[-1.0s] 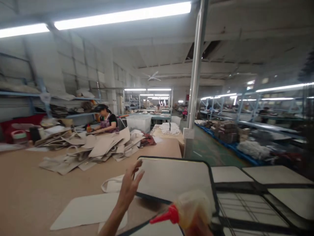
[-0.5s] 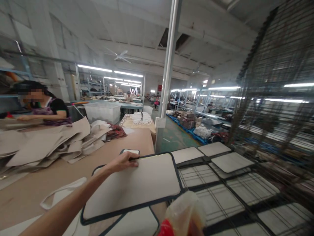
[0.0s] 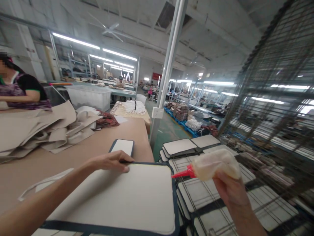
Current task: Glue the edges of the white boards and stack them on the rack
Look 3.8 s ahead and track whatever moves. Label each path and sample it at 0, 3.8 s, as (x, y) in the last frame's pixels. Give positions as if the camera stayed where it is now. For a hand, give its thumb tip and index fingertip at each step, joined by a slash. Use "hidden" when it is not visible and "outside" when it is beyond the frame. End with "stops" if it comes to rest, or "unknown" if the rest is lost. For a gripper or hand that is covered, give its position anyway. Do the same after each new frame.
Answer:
white board with dark edging: (118, 199) (126, 197)

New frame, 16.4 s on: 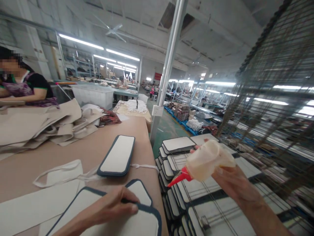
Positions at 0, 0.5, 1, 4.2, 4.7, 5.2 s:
white board with dark edging: (105, 222) (119, 201) (115, 198) (98, 199) (105, 197) (128, 187)
left hand: (138, 207)/(135, 214) (150, 187)/(153, 188) (149, 187)/(151, 188) (133, 158)/(125, 164) (128, 152)/(122, 159) (129, 155)/(123, 164)
right hand: (216, 161)/(209, 140) (216, 165)/(204, 146) (200, 162)/(197, 144) unknown

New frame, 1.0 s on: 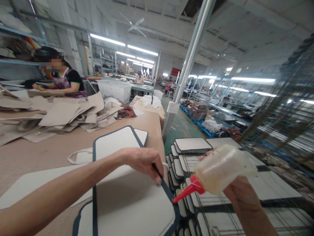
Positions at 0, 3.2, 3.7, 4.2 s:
white board with dark edging: (129, 190) (114, 186) (119, 186) (140, 180)
left hand: (160, 186)/(163, 187) (146, 153)/(139, 157) (142, 147)/(135, 152) (142, 149)/(136, 157)

